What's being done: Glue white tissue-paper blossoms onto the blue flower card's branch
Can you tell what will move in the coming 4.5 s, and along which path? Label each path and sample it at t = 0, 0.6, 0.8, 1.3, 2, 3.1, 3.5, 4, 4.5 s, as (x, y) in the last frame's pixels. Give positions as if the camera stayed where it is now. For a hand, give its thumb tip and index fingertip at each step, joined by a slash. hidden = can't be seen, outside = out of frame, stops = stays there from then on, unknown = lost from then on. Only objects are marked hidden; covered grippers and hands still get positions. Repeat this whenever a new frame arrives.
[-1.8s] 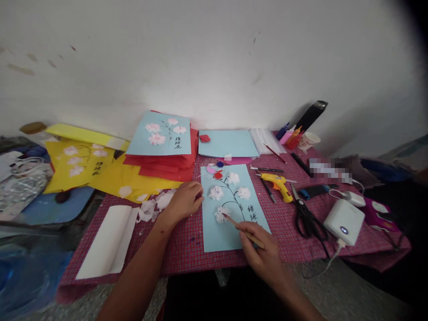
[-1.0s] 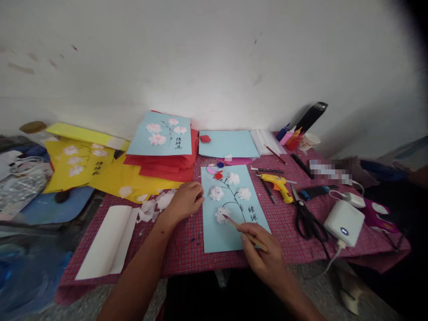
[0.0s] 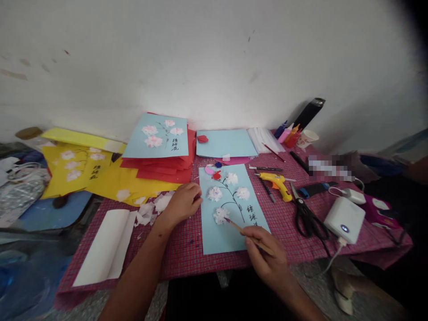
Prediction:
thin wooden-handled paintbrush: (249, 235) (242, 223) (247, 217) (229, 164) (232, 163) (252, 234) (252, 235) (254, 237) (254, 238)
right hand: (249, 238)/(243, 234) (242, 227)/(237, 224) (248, 220)/(243, 217) (227, 164)/(225, 165) (229, 164)/(226, 164) (254, 238)/(248, 236) stops

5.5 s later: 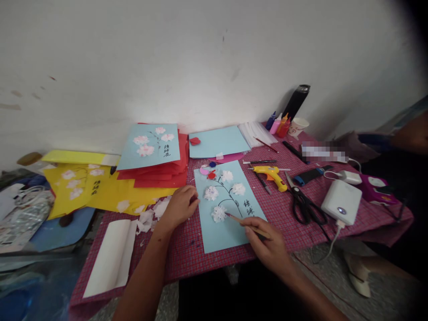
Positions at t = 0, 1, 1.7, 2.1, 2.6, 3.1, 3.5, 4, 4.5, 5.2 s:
thin wooden-handled paintbrush: (247, 225) (242, 222) (245, 219) (244, 213) (251, 202) (230, 158) (221, 159) (225, 157) (243, 173) (239, 176)
right hand: (248, 229)/(243, 226) (242, 227)/(237, 223) (245, 221)/(240, 218) (242, 214)/(239, 213) (253, 205)/(250, 204) (228, 159)/(227, 160) (220, 160)/(219, 161) (225, 159)/(224, 159) (243, 172)/(242, 173) (237, 177)/(235, 176)

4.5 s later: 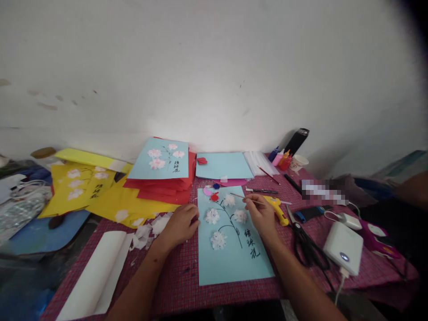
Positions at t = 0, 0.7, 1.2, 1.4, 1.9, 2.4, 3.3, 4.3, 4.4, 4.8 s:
right hand: (247, 199)/(246, 200) (241, 202)/(238, 201) (243, 202)/(240, 201) (242, 202)/(239, 201) (247, 201)/(245, 199) (247, 200)/(245, 200) (249, 202)/(247, 203) (247, 204)/(245, 206) (247, 204)/(246, 207) (243, 206)/(239, 206)

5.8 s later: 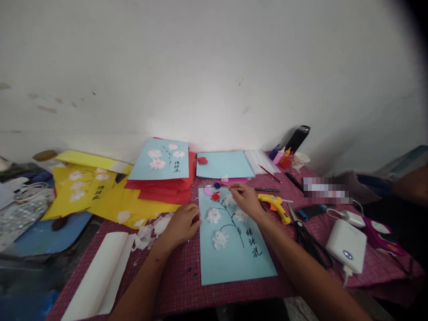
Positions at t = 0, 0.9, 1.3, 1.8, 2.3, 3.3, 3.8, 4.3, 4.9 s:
thin wooden-handled paintbrush: (231, 187) (235, 186) (243, 204) (242, 202) (243, 207) (247, 205) (247, 207) (245, 206) (238, 194)
right hand: (233, 189)/(230, 189) (235, 187)/(233, 186) (244, 206)/(241, 206) (243, 205)/(239, 203) (245, 209)/(241, 210) (249, 208)/(245, 208) (249, 209)/(245, 210) (245, 207)/(241, 206) (239, 194)/(237, 197)

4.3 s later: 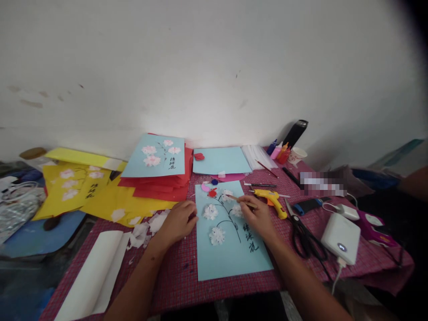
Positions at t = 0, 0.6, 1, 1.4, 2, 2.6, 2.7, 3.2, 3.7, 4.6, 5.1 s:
thin wooden-handled paintbrush: (241, 202) (234, 190) (229, 191) (244, 187) (246, 191) (243, 192) (242, 189) (244, 187) (236, 184) (224, 179) (234, 180)
right hand: (242, 203)/(238, 202) (235, 190)/(233, 193) (230, 192)/(228, 193) (245, 189)/(242, 189) (249, 193)/(245, 193) (244, 193)/(241, 192) (244, 190)/(243, 190) (244, 185)/(244, 187) unknown

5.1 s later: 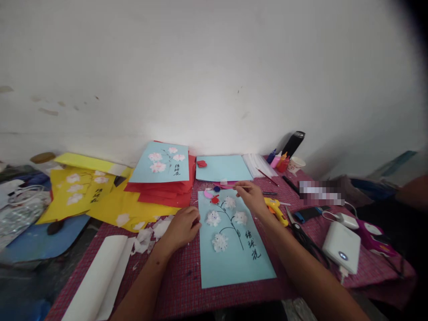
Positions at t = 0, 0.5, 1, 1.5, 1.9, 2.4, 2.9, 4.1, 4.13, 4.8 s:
thin wooden-handled paintbrush: (237, 186) (250, 207) (247, 208) (249, 208) (250, 209) (248, 210) (251, 208) (252, 205) stops
right hand: (237, 187)/(235, 188) (253, 208)/(251, 209) (250, 209)/(247, 210) (250, 210)/(247, 210) (252, 210)/(249, 210) (250, 211)/(247, 212) (254, 209)/(251, 210) (254, 208)/(250, 207) stops

